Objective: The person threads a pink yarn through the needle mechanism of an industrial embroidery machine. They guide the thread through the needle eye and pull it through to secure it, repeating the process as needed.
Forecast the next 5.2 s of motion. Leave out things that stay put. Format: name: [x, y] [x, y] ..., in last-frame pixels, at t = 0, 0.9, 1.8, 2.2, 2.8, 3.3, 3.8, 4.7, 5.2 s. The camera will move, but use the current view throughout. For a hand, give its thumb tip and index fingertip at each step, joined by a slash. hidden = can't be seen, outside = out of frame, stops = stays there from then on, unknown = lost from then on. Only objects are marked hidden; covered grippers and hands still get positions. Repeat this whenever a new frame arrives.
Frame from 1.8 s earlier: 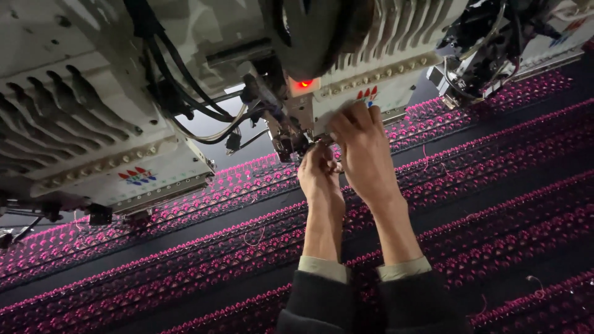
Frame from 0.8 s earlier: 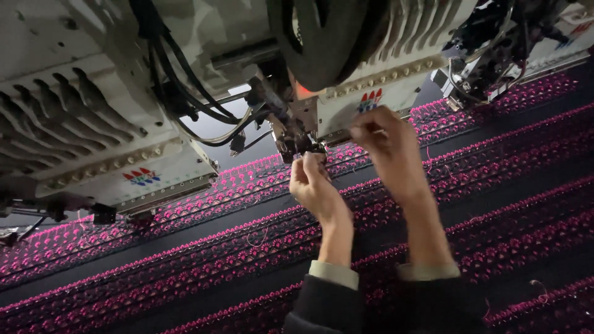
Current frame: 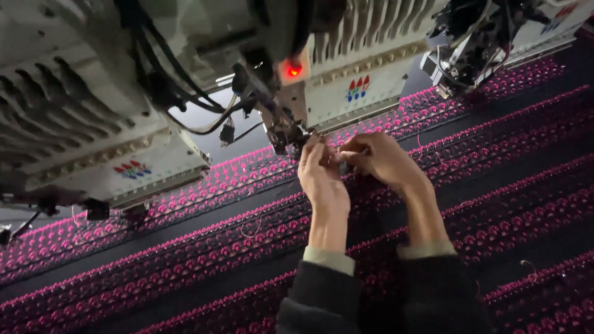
thin pink thread: [336, 154] [331, 143] [332, 142] [322, 137] [318, 138] [322, 135] [323, 135] [310, 141] [315, 134]
left hand: [322, 145]/[323, 139] [321, 145]/[315, 133] [322, 161]/[320, 141] [325, 153]/[319, 137] [330, 149]/[325, 137] [332, 149]/[319, 132] [329, 156]/[314, 137] [327, 168]/[327, 156] [344, 127]/[332, 109]
right hand: [341, 156]/[339, 153] [343, 149]/[340, 143] [340, 144]/[339, 131] [332, 141]/[325, 132] [319, 138]/[322, 127] [322, 130]/[329, 121] [339, 125]/[337, 127] [311, 143]/[313, 147] [341, 169]/[349, 175]

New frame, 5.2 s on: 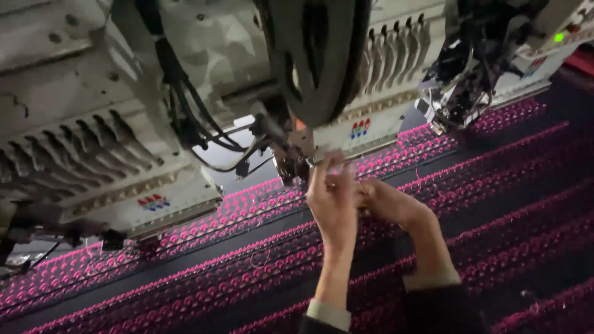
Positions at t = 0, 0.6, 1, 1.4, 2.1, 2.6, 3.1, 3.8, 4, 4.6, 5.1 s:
thin pink thread: [322, 170] [332, 161] [338, 168] [347, 175] [331, 163] stops
left hand: [350, 166]/[338, 150] [356, 205]/[369, 205] [357, 199]/[353, 193] [338, 184]/[343, 178] [320, 162]/[337, 176] [324, 170]/[328, 172] [322, 171]/[326, 173] [331, 162]/[337, 163] [320, 163]/[338, 180] [318, 174]/[334, 179] [328, 171]/[330, 169]
right hand: [346, 202]/[354, 209] [353, 156]/[339, 162] [361, 160]/[349, 173] [359, 178]/[354, 168] [336, 163]/[339, 156] [339, 151]/[342, 148] [335, 151]/[337, 148] [339, 158]/[340, 154] [338, 160]/[341, 155] [341, 154]/[344, 151] [339, 149]/[341, 147]

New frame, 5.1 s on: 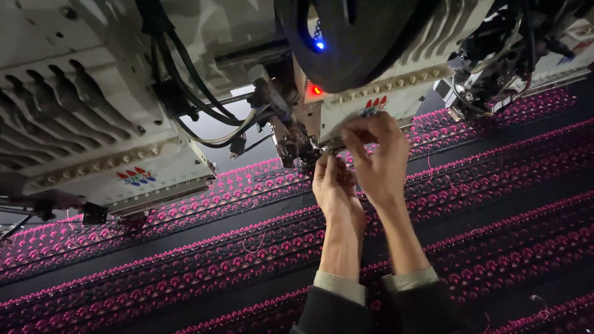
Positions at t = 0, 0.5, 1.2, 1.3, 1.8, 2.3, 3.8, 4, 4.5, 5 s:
right hand: [346, 132]/[349, 129] [344, 132]/[347, 130] [345, 134]/[348, 133] [345, 137]/[349, 134] [343, 137]/[346, 137] [340, 134]/[344, 136] [337, 133]/[341, 137] [336, 135]/[339, 139] [338, 135]/[344, 139] [332, 137]/[338, 139]

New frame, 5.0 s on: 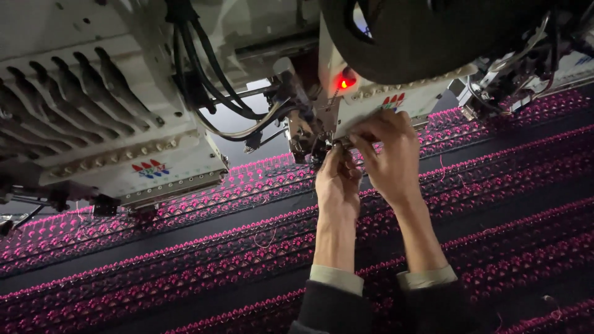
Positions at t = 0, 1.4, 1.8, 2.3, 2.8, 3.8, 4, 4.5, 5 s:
thin pink thread: [344, 141] [353, 147] [354, 149] [360, 145] [357, 146] [351, 148] [348, 161] [351, 166] [352, 157]
left hand: [338, 146]/[342, 149] [341, 152]/[360, 160] [345, 153]/[358, 160] [367, 148]/[362, 151] [368, 147]/[366, 148] [352, 166]/[351, 165] [368, 200]/[377, 198] [340, 184]/[342, 175] [347, 179]/[341, 151]
right hand: [348, 134]/[354, 135] [364, 145]/[367, 142] [362, 146]/[364, 142] [361, 137]/[366, 138] [355, 140]/[360, 138] [363, 133]/[370, 135] [351, 160]/[355, 157] [422, 153]/[430, 173] [371, 172]/[364, 156]

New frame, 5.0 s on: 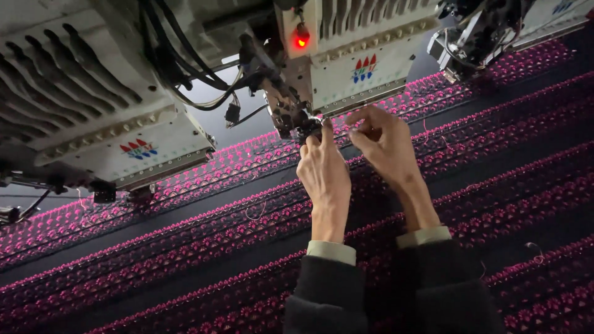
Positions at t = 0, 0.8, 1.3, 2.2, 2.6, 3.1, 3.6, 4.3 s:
thin pink thread: [337, 127] [338, 123] [334, 127] [327, 125] [325, 128] [328, 129] [325, 123] [335, 126]
right hand: [354, 138]/[345, 122] [353, 131]/[342, 119] [347, 133]/[338, 123] [345, 137]/[324, 119] [341, 145]/[316, 124] [365, 151]/[344, 146] [361, 150]/[360, 135] [344, 131]/[343, 122]

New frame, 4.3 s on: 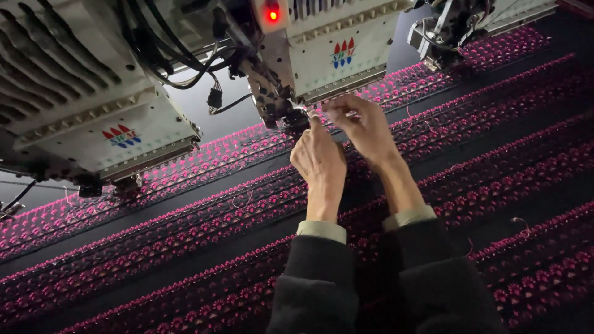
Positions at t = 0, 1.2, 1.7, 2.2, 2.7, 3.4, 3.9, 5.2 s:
left hand: [329, 142]/[311, 115] [324, 135]/[314, 116] [327, 136]/[313, 116] [333, 133]/[312, 113] [320, 132]/[315, 117] [320, 140]/[312, 121] [325, 133]/[317, 121] [322, 145]/[332, 131]
right hand: [325, 113]/[324, 105] [332, 121]/[324, 110] [325, 125]/[309, 112] [324, 125]/[306, 107] [323, 129]/[311, 104] [338, 130]/[313, 121] [359, 130]/[343, 132] [347, 180]/[337, 183]

